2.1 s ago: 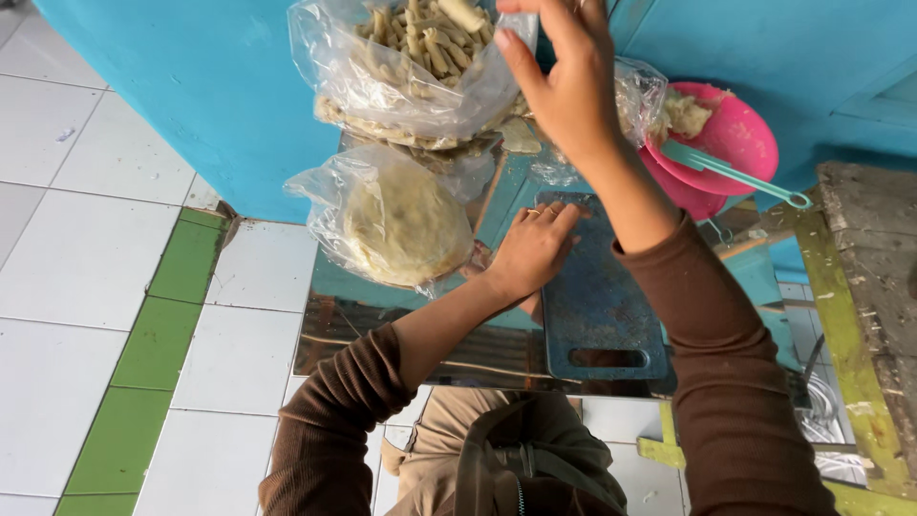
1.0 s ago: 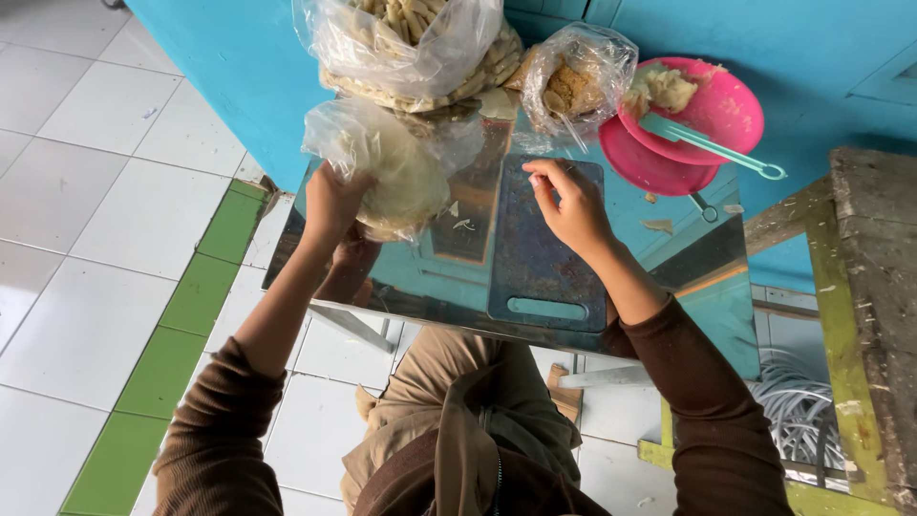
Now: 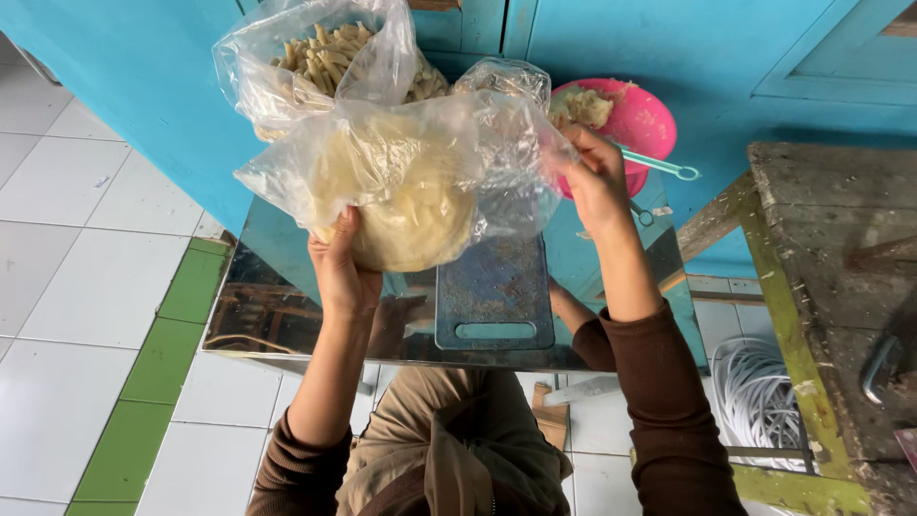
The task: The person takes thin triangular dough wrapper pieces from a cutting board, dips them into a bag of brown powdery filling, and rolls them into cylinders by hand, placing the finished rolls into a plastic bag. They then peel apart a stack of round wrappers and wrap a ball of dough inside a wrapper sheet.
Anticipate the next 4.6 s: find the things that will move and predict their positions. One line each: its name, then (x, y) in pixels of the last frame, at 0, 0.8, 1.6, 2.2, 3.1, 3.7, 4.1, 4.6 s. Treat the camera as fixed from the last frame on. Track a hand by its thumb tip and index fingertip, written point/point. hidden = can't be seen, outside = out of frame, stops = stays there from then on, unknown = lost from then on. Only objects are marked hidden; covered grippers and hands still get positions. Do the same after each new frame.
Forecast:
stack of round dough wrappers: (394, 193) (419, 201) (442, 204) (481, 167) (514, 183) (536, 178) (508, 184) (459, 179)
clear plastic wrapper bag: (408, 172) (457, 182) (432, 199) (342, 188) (364, 199) (340, 195) (310, 182) (310, 182)
left hand: (351, 213)/(342, 191) (383, 222)/(374, 192) (352, 213)/(389, 183) (187, 242)/(196, 199) (279, 219)/(290, 212) (375, 259)/(371, 209) (397, 217)/(438, 189) (405, 173)/(470, 169)
right hand: (557, 156)/(555, 140) (630, 138)/(611, 130) (497, 215)/(493, 188) (527, 171)/(537, 139) (566, 161)/(556, 124) (583, 157)/(575, 118) (557, 170)/(549, 132) (478, 204)/(488, 182)

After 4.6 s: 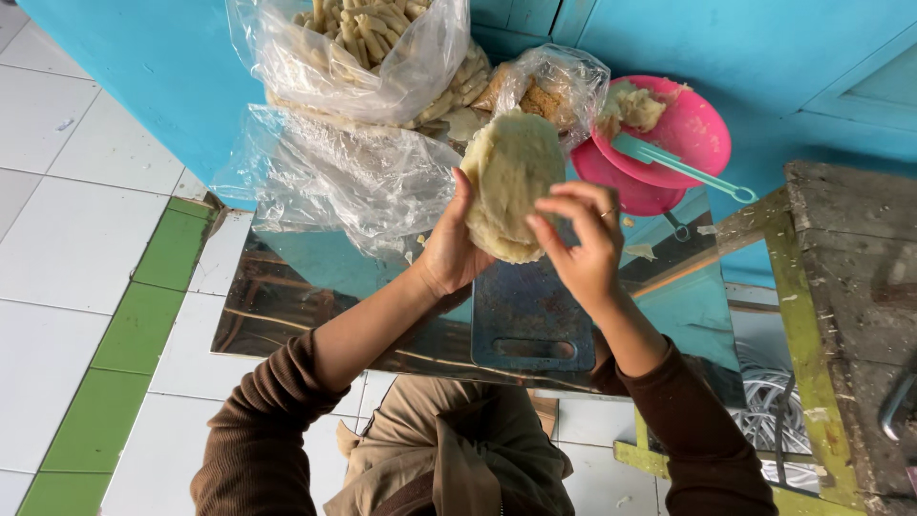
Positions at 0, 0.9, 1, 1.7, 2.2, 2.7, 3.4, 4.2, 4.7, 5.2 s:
stack of round dough wrappers: (513, 186) (513, 197) (514, 199) (509, 211) (560, 212) (530, 213) (520, 227) (515, 186) (504, 187) (502, 186)
left hand: (454, 175)/(518, 172) (470, 199)/(527, 197) (473, 203)/(528, 203) (449, 176)/(505, 184) (454, 187)/(530, 196) (464, 202)/(528, 202) (451, 186)/(506, 191) (449, 182)/(511, 180) (452, 182)/(488, 176) (454, 186)/(485, 176)
right hand: (532, 216)/(551, 196) (517, 235)/(524, 226) (519, 234)/(525, 226) (538, 232)/(527, 201) (605, 195)/(603, 176) (550, 216)/(576, 203) (558, 277)/(548, 216) (540, 227)/(535, 213) (552, 238)/(551, 228) (547, 252)/(548, 236)

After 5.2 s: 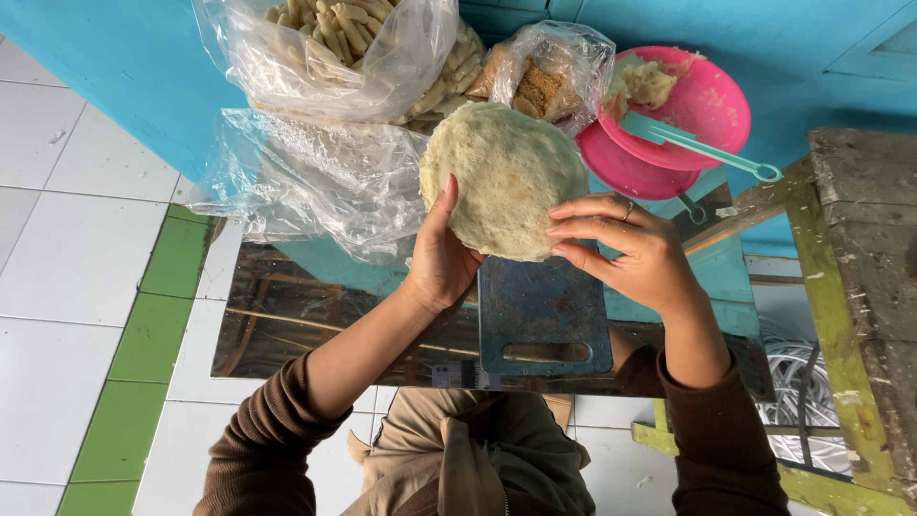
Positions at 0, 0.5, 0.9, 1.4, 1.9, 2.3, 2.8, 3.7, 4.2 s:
stack of round dough wrappers: (503, 181) (515, 184) (519, 186) (515, 186) (518, 188) (517, 186) (527, 195) (533, 219) (528, 234)
left hand: (451, 184)/(484, 169) (523, 249)/(517, 191) (526, 253)/(518, 189) (533, 255)/(518, 181) (527, 249)/(513, 174) (534, 253)/(519, 177) (521, 260)/(517, 183) (516, 239)/(510, 184) (512, 229)/(509, 184)
right hand: (556, 250)/(556, 233) (543, 248)/(543, 235) (549, 246)/(552, 231) (548, 244)/(551, 237) (552, 237)/(555, 228) (548, 242)/(553, 233) (563, 224)/(565, 221) (514, 262)/(537, 212) (552, 216)/(553, 215)

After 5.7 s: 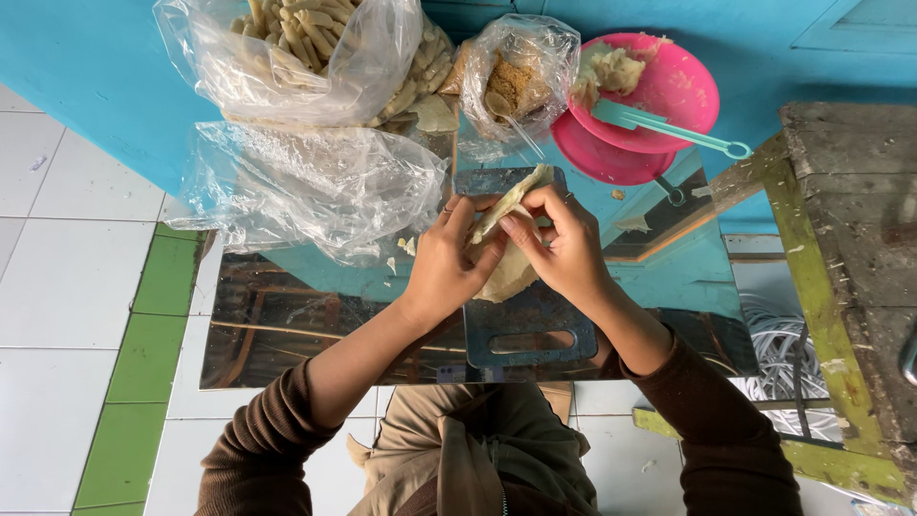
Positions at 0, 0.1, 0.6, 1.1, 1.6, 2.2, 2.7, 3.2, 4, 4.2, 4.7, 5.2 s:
stack of round dough wrappers: (509, 229) (504, 229) (494, 230) (499, 230) (500, 223) (480, 206) (493, 219) (494, 205) (473, 210) (483, 212) (495, 215) (484, 217)
left hand: (499, 234)/(491, 202) (505, 230)/(488, 202) (476, 206)/(468, 199) (481, 215)/(473, 201) (489, 234)/(478, 205) (467, 208)/(477, 194) (492, 232)/(482, 184) (474, 224)/(479, 208) (463, 214)/(459, 206) (467, 224)/(456, 212) (495, 227)/(492, 200) (486, 232)/(469, 180)
right hand: (510, 221)/(521, 217) (511, 218)/(520, 217) (511, 220)/(526, 224) (512, 215)/(526, 218) (519, 212)/(532, 208) (523, 211)/(536, 207) (509, 218)/(521, 212) (518, 217)/(535, 201) (513, 222)/(524, 218) (515, 222)/(531, 215) (513, 214)/(524, 206) (510, 225)/(521, 202)

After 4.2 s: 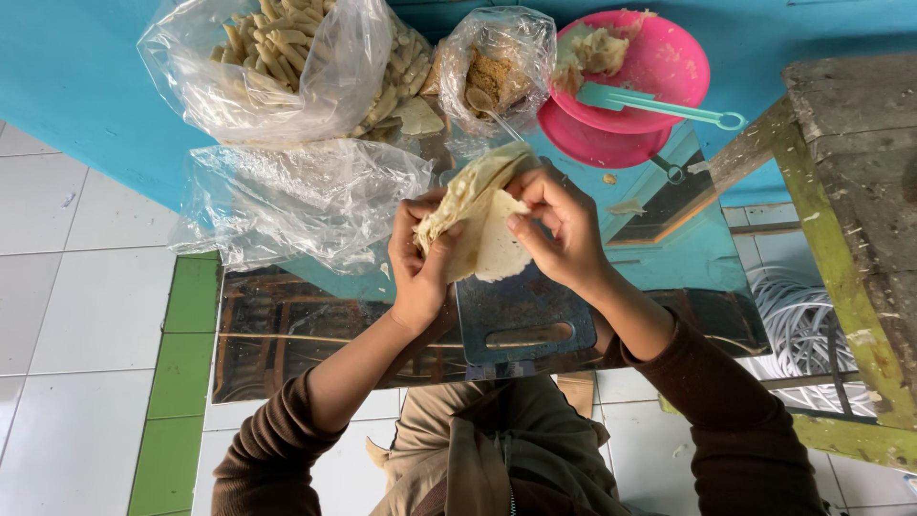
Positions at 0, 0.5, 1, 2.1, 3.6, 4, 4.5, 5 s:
stack of round dough wrappers: (470, 211) (482, 213) (472, 216) (437, 193) (405, 223) (353, 266) (376, 266) (430, 247)
single round dough wrapper: hidden hidden hidden (494, 196) (560, 172) (505, 263) (504, 237) (450, 213)
left hand: (455, 224)/(444, 213) (481, 225)/(476, 197) (472, 231)/(452, 180) (398, 198)/(400, 192) (339, 227)/(371, 206) (293, 298)/(334, 255) (288, 302)/(350, 248) (368, 293)/(438, 249)
right hand: (504, 217)/(519, 209) (501, 209)/(511, 200) (502, 220)/(511, 196) (518, 187)/(533, 189) (598, 142)/(595, 130) (527, 224)/(519, 209) (509, 197)/(506, 183) (439, 302)/(433, 287)

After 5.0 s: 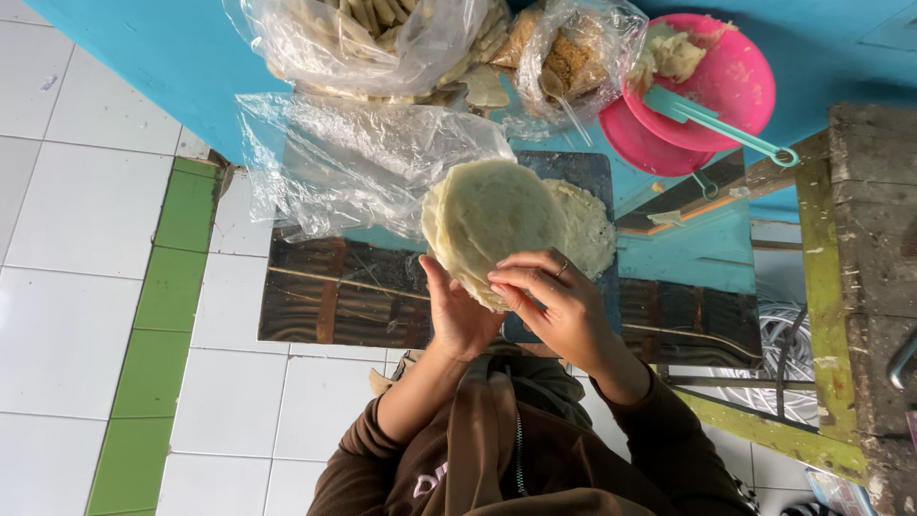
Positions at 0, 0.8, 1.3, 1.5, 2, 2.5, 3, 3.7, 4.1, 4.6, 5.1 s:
stack of round dough wrappers: (490, 229) (498, 246) (518, 263) (515, 260) (508, 252) (502, 255) (481, 264) (442, 262) (451, 271) (446, 279) (454, 293)
left hand: (417, 260)/(487, 228) (502, 293)/(510, 272) (505, 294)/(513, 275) (500, 294)/(507, 271) (514, 305)/(505, 258) (504, 306)/(497, 259) (465, 278)/(467, 258) (421, 286)/(420, 259) (433, 310)/(438, 284) (433, 287)/(427, 264) (457, 322)/(433, 278)
right hand: (499, 286)/(499, 273) (511, 285)/(510, 275) (559, 258)/(559, 256) (567, 251)/(567, 246) (515, 273)/(522, 257) (514, 276)/(515, 264) (514, 285)/(519, 275) (457, 291)/(464, 284) (459, 294)/(471, 267) (470, 293)/(480, 288) (470, 288)/(474, 269)

